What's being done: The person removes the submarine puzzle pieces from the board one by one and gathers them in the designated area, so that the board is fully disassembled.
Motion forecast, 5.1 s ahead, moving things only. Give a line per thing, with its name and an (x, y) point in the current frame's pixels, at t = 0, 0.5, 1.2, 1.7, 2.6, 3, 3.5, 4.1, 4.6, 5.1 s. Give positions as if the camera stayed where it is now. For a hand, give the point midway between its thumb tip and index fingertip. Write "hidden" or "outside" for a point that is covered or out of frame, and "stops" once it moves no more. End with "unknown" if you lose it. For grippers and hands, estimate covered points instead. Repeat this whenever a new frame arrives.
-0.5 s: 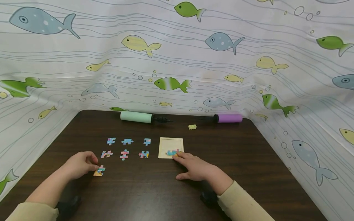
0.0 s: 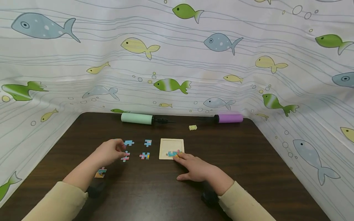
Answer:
blue and orange puzzle edge piece: (172, 154) (172, 154) (173, 154) (173, 153) (143, 156) (126, 167) (123, 173) stops
left hand: (121, 154) (158, 153) (167, 156) (166, 155) (137, 154) (119, 165) (115, 170) (128, 158) (164, 152) (174, 154)

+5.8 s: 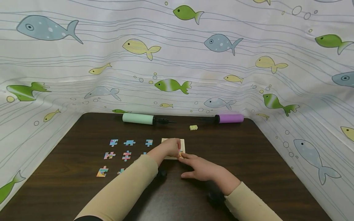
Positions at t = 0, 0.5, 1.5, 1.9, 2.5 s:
yellow and blue puzzle corner piece: (181, 153) (181, 154) (144, 164) (143, 172) hidden
left hand: (175, 155) (175, 153) (141, 160) (140, 167) (161, 169)

